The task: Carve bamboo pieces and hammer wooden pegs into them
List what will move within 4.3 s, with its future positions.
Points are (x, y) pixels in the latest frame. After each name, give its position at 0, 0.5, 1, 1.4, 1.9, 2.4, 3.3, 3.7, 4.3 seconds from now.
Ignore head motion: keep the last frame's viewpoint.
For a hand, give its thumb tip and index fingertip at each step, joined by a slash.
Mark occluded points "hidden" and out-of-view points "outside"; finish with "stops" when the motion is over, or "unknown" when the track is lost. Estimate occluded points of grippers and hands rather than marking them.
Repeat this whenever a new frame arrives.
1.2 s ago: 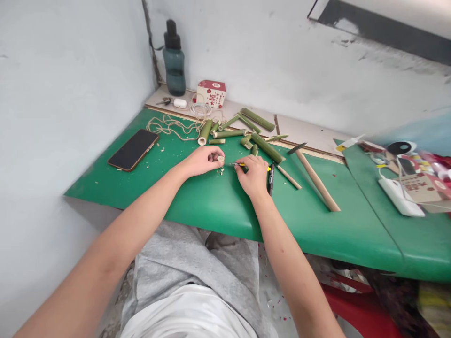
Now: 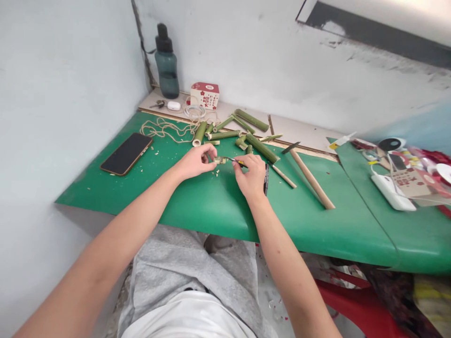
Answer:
short carved bamboo stub: (219, 161) (216, 153) (211, 155) (222, 159) (220, 158) (218, 159) (213, 162) stops
left hand: (217, 166)/(215, 158) (214, 152)/(213, 150) (217, 158)/(212, 157) (222, 165)/(218, 157) (220, 163)/(218, 157) (216, 157)/(212, 167) (226, 161)/(224, 165) (225, 163)/(226, 161) (225, 166)/(222, 159)

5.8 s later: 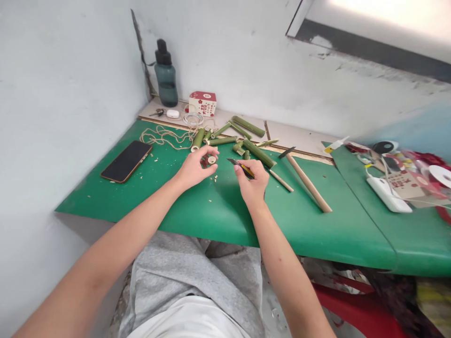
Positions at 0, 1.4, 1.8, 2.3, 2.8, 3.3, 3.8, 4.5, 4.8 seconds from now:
yellow utility knife: (245, 168) (234, 175) (232, 176) (235, 172) stops
short carved bamboo stub: (211, 161) (213, 168) stops
left hand: (216, 166)/(218, 156) (216, 167)/(215, 166) (217, 172)/(216, 170) (217, 175)/(216, 172) (217, 174)/(215, 171) (216, 174)/(214, 171) (216, 172)/(215, 170) (216, 173)/(214, 170) (217, 169)/(214, 168)
right hand: (236, 165)/(236, 164) (224, 172)/(222, 173) stops

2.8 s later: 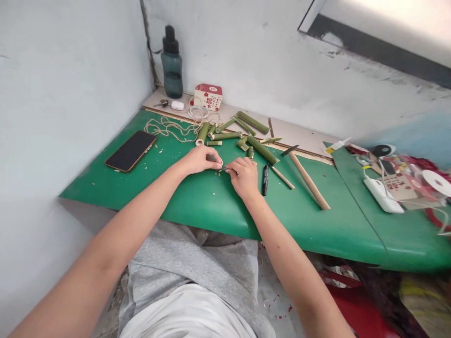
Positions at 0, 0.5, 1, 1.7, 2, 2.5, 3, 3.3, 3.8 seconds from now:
yellow utility knife: (237, 166) (238, 164) (239, 166) (235, 165) (239, 164) (239, 164) (237, 166) (241, 167) (251, 166)
short carved bamboo stub: (219, 167) (219, 166) (219, 166) (217, 165) (218, 164) (218, 166) (218, 165) (216, 148) (212, 137)
left hand: (222, 168)/(220, 165) (221, 168)/(219, 165) (222, 166)/(220, 164) (221, 167)/(219, 164) (222, 162)/(218, 162) (222, 166)/(219, 165) (223, 161)/(218, 159) (215, 143)/(217, 137) (213, 143)/(211, 132)
right hand: (227, 167)/(224, 169) (226, 167)/(224, 170) (226, 166)/(225, 168) (225, 165)/(223, 167) (225, 166)/(223, 168) (225, 166)/(222, 168) (224, 167)/(221, 168) (232, 163)/(229, 164) (244, 166)/(236, 157)

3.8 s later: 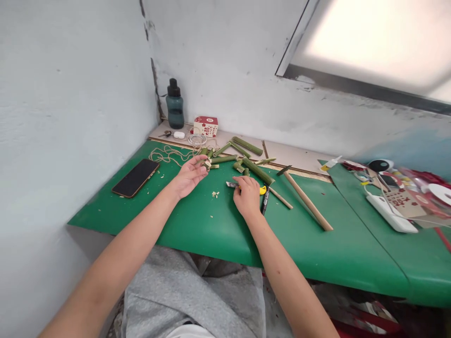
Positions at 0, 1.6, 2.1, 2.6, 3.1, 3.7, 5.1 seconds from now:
short carved bamboo stub: (207, 163) (105, 220) (217, 165) (222, 176) (221, 181) hidden (231, 174)
left hand: (207, 169)/(206, 159) (103, 224)/(94, 214) (222, 167)/(222, 157) (221, 174)/(219, 167) (219, 172)/(218, 176) (204, 167)/(202, 158) (208, 163)/(208, 158)
right hand: (239, 188)/(231, 180) (213, 217)/(207, 203) (230, 157)/(224, 155) (222, 173)/(228, 169) (223, 175)/(224, 166) (234, 171)/(230, 159) (222, 183)/(215, 173)

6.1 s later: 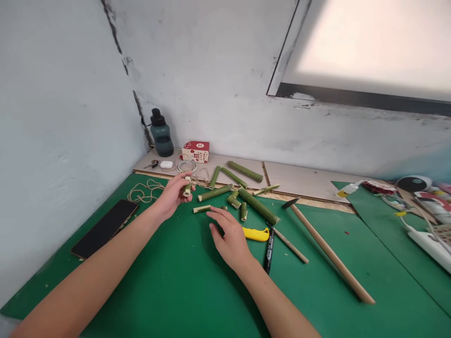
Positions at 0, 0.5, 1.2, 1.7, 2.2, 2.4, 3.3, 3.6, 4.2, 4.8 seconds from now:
short hollow bamboo tube: (187, 187) (167, 208) (189, 222) (192, 227) (192, 229) (193, 229) (199, 231) (193, 231) (191, 253) (193, 236)
wooden-handled carving chisel: (290, 245) (290, 245) (290, 245) (290, 245) (290, 245) (290, 245) (290, 245) (290, 245) (289, 247) (305, 256)
pointed bamboo piece: (266, 190) (266, 190) (266, 190) (266, 190) (266, 190) (261, 192) (192, 232) (190, 231) (185, 228) (185, 228)
small notched bamboo segment: (233, 202) (233, 202) (233, 202) (220, 214) stops
left hand: (191, 180)/(193, 173) (182, 197)/(173, 207) (195, 218)/(204, 207) (199, 225)/(208, 213) (200, 226)/(209, 211) (198, 227)/(208, 213) (196, 234)/(201, 220) (195, 233)/(199, 226) (192, 260)/(201, 252) (199, 246)/(198, 241)
right hand: (215, 223)/(206, 214) (242, 203)/(241, 188) (225, 214)/(233, 193) (214, 219)/(212, 197) (248, 200)/(243, 187) (267, 195)/(259, 184) (202, 227)/(196, 220) (195, 236)/(193, 226) (287, 249)/(289, 244) (301, 252)/(308, 253)

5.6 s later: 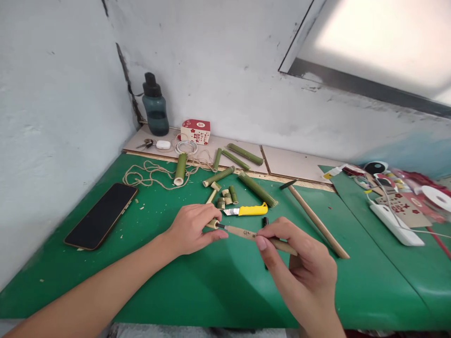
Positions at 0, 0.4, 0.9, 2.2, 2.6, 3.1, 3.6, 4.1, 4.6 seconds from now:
wooden-handled carving chisel: (258, 238) (240, 238) (234, 229) (215, 187) (214, 188) (216, 190) (215, 192) (218, 195) (218, 194)
wooden-handled hammer: (314, 217) (314, 217) (314, 217) hidden (292, 191) (262, 195) (255, 197) (282, 199) (293, 200)
left hand: (228, 236)/(218, 223) (229, 246)/(220, 224) (223, 235)/(216, 219) (205, 195)/(198, 201) (204, 194)/(199, 198) (206, 195)/(201, 200) (205, 195)/(201, 197) (210, 201)/(208, 193) (207, 196)/(202, 198)
right hand: (259, 240)/(258, 241) (236, 241)/(232, 242) (230, 229)/(229, 232) unknown

